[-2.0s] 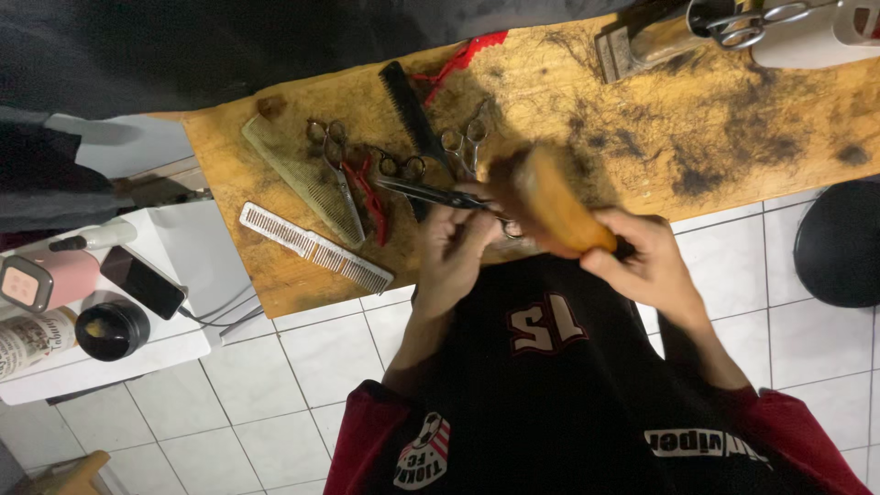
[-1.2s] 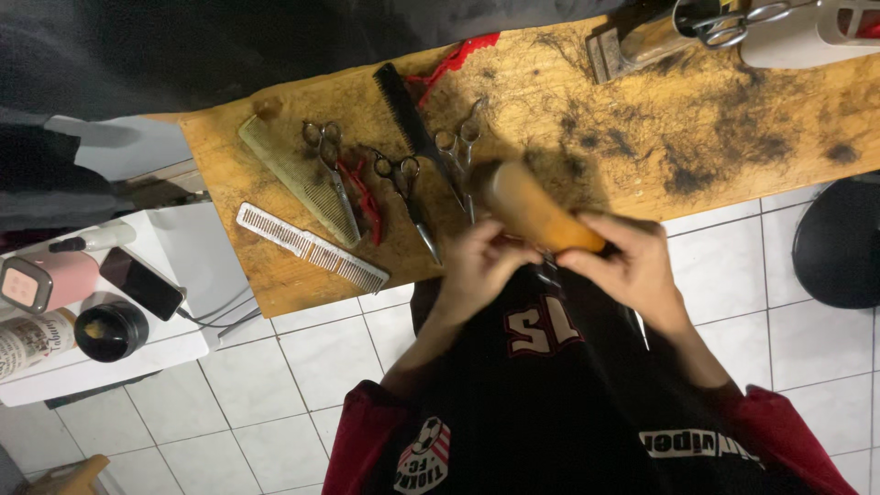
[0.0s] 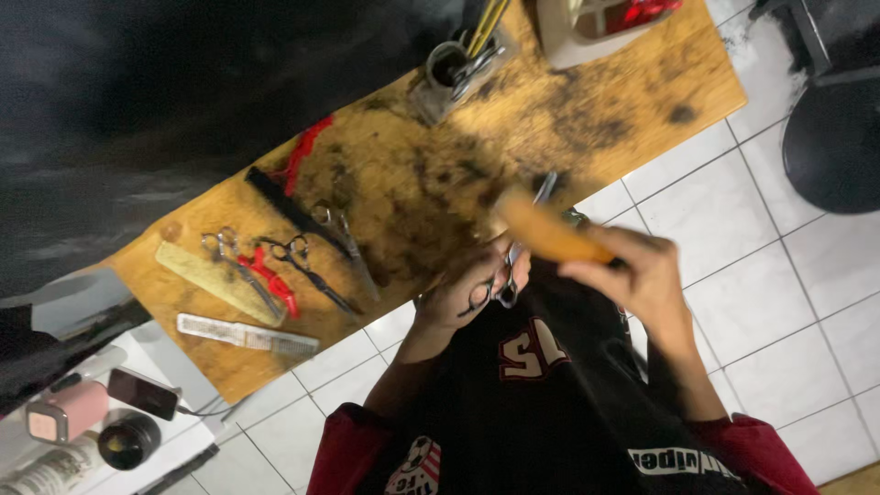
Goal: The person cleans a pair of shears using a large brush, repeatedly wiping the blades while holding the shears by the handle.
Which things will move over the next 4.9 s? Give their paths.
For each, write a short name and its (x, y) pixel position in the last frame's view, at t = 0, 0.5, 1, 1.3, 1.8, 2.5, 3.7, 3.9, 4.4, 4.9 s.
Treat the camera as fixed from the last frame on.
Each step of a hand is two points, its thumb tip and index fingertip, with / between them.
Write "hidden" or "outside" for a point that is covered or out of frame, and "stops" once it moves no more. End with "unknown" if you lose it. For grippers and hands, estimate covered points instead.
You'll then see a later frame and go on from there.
dark metal thinning shears: (516, 250) (586, 202) (566, 172) (574, 197) (545, 252) (480, 238) (423, 241) (420, 247) (429, 244) (445, 240)
large wooden brush: (547, 231) (626, 192) (615, 168) (588, 121) (540, 155) (525, 164) (501, 272) (479, 240) (478, 277) (503, 290)
left hand: (496, 261)/(514, 271) (574, 223)/(580, 203) (579, 186)/(552, 152) (587, 210)/(566, 177) (551, 274)/(539, 238) (488, 256)/(489, 235) (411, 265)/(410, 209) (442, 293)/(414, 228) (373, 285)/(427, 210) (396, 273)/(437, 208)
right hand: (567, 272)/(585, 229) (662, 221)/(673, 171) (665, 211)/(650, 157) (629, 185)/(618, 131) (578, 212)/(579, 162) (568, 224)/(553, 181) (547, 268)/(518, 240) (525, 241)/(500, 213) (523, 271)/(495, 241) (554, 275)/(524, 245)

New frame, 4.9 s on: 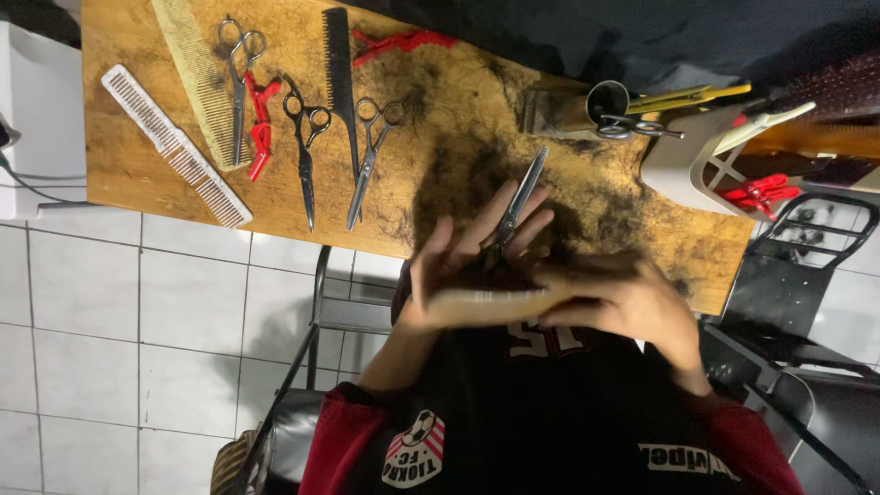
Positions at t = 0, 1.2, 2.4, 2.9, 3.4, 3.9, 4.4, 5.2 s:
dark metal thinning shears: (507, 223) (500, 207) (501, 235) (498, 213) (513, 206) (517, 227) (480, 209) (472, 209)
large wooden brush: (492, 304) (541, 264) (531, 220) (600, 191) (695, 178) (734, 172) (611, 195) (683, 160)
left hand: (441, 217)/(515, 190) (494, 247)/(494, 201) (446, 211)/(524, 192) (503, 227)/(499, 175) (516, 255)/(510, 188) (483, 230)/(488, 206) (467, 221)/(480, 206) (472, 227)/(473, 198)
right hand: (551, 320)/(543, 278) (572, 298)/(583, 249) (570, 257)/(584, 214) (538, 282)/(561, 231) (576, 240)/(579, 223) (594, 240)/(610, 218) (629, 248)/(640, 216) (604, 221)/(625, 201)

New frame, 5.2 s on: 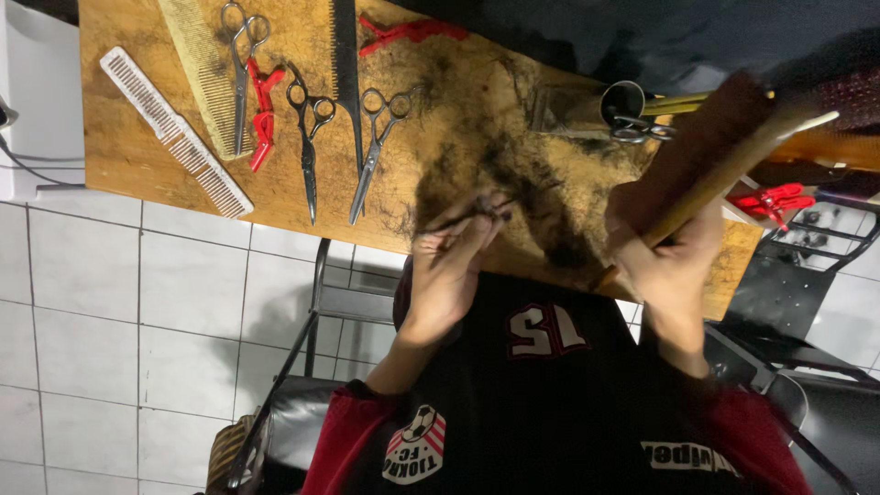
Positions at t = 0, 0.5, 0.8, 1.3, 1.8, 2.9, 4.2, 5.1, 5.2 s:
dark metal thinning shears: (481, 206) (472, 196) (487, 211) (450, 192) (443, 200) (441, 193) (427, 193) (501, 225) (507, 227)
large wooden brush: (701, 165) (577, 208) (631, 180) (570, 228) (533, 227) (554, 170) (586, 200) (574, 225) (536, 261)
left hand: (480, 225)/(483, 195) (456, 207)/(464, 199) (470, 216)/(480, 226) (442, 212)/(444, 193) (439, 217)/(434, 191) (430, 213)/(433, 188) (428, 192)/(431, 159) (500, 254)/(507, 210) (478, 277)/(474, 269)
right hand: (615, 224)/(639, 204) (539, 258)/(571, 233) (579, 236)/(620, 189) (548, 281)/(590, 237) (537, 281)/(568, 250) (544, 221)/(577, 199) (565, 260)/(592, 227) (584, 276)/(619, 252) (560, 299)/(585, 264)

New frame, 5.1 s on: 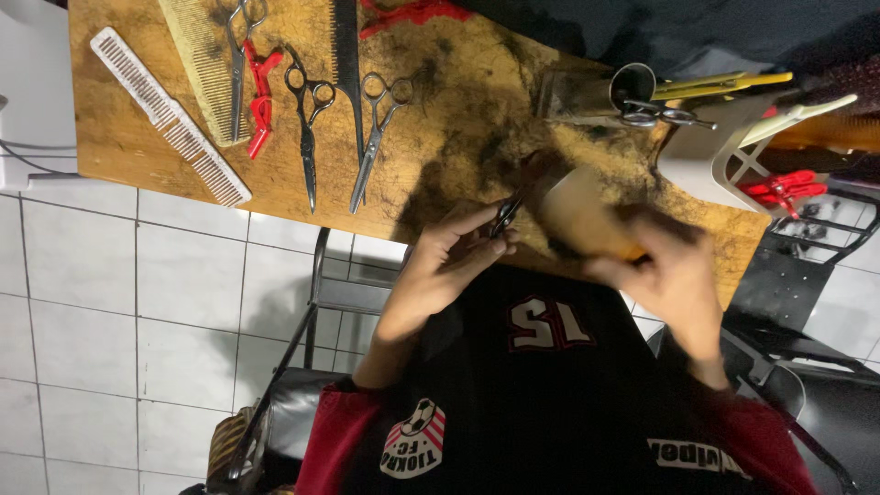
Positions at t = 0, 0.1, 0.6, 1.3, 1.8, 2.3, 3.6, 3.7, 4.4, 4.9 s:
dark metal thinning shears: (506, 214) (512, 217) (506, 220) (535, 224) (570, 233) (561, 265) (690, 287) (707, 284) (699, 280) (737, 282)
large wooden brush: (580, 214) (542, 251) (561, 236) (566, 254) (562, 283) (577, 314) (736, 293) (698, 330) (778, 281) (773, 278)
left hand: (505, 244)/(513, 199) (482, 268)/(478, 260) (487, 260)/(483, 221) (508, 271)/(518, 222) (525, 293)/(534, 255) (531, 317)/(548, 264) (680, 308)/(702, 276) (690, 312)/(719, 295) (684, 308)/(714, 267) (731, 309)/(763, 262)
right hand: (591, 267)/(626, 242) (566, 291)/(592, 255) (580, 264)/(603, 230) (579, 297)/(615, 248) (589, 319)/(609, 281) (601, 355)/(623, 315) (722, 331)/(741, 314) (713, 362)/(722, 331) (785, 315)/(812, 284) (769, 311)/(797, 280)

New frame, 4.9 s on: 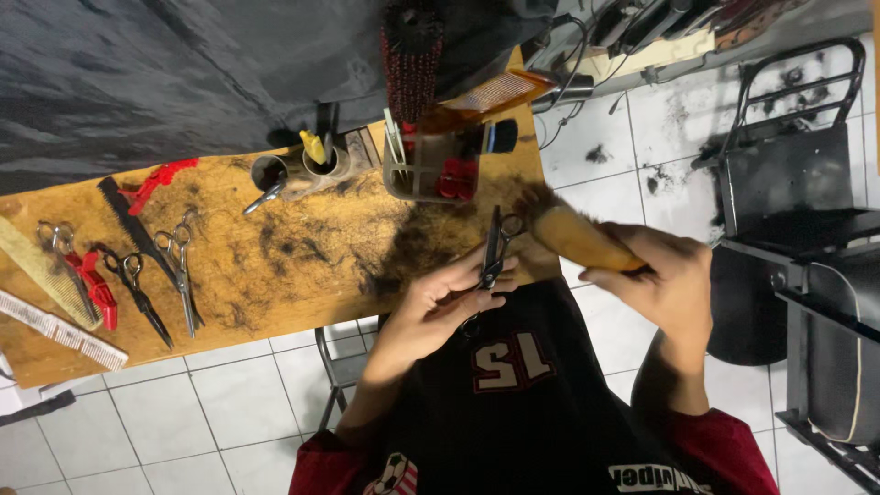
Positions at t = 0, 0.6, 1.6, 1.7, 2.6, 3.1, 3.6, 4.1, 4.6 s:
dark metal thinning shears: (491, 269) (492, 248) (488, 266) (490, 263) (467, 247) (465, 241) (457, 259) (483, 266) (474, 263)
large wooden brush: (577, 238) (527, 286) (558, 236) (576, 216) (526, 310) (535, 293) (556, 301) (567, 255) (597, 256)
left hand: (499, 298)/(507, 240) (487, 297)/(502, 264) (484, 302)/(496, 241) (483, 302)/(496, 241) (426, 278)/(463, 219) (425, 260)/(461, 213) (428, 276)/(442, 261) (474, 281)/(480, 245) (478, 280)/(475, 241)
right hand: (582, 275)/(609, 230) (550, 314)/(560, 266) (570, 266)/(587, 224) (575, 255)/(604, 208) (557, 339)/(559, 293) (559, 327)/(570, 285) (578, 337)/(576, 293) (584, 295)/(581, 283) (591, 296)/(591, 289)

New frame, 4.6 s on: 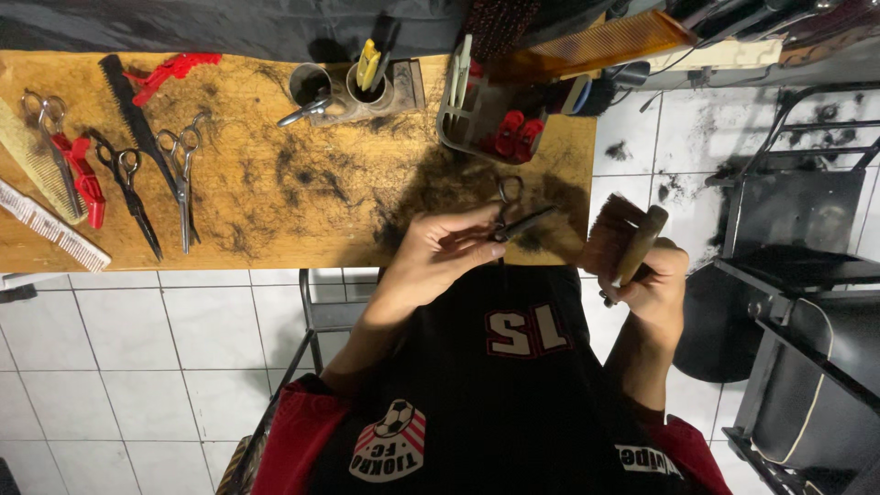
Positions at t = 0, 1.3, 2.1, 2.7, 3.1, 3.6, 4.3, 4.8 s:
dark metal thinning shears: (500, 232) (505, 227) (500, 224) (509, 237) (504, 232) (501, 206) (488, 207) (488, 210)
large wooden brush: (627, 245) (544, 258) (611, 198) (623, 212) (634, 184) (518, 297) (528, 302) (533, 307)
left hand: (502, 251)/(506, 210) (502, 241)/(505, 176) (495, 241)/(500, 178) (500, 260)/(505, 187) (495, 255)/(503, 189) (430, 192)/(493, 182) (407, 176)/(487, 175) (416, 181)/(488, 181)
right hand: (612, 285)/(615, 278) (561, 291)/(583, 253) (598, 243)/(628, 209) (613, 259)/(637, 240) (618, 233)/(644, 220) (549, 331)/(560, 283) (564, 335)/(561, 286) (571, 344)/(580, 304)

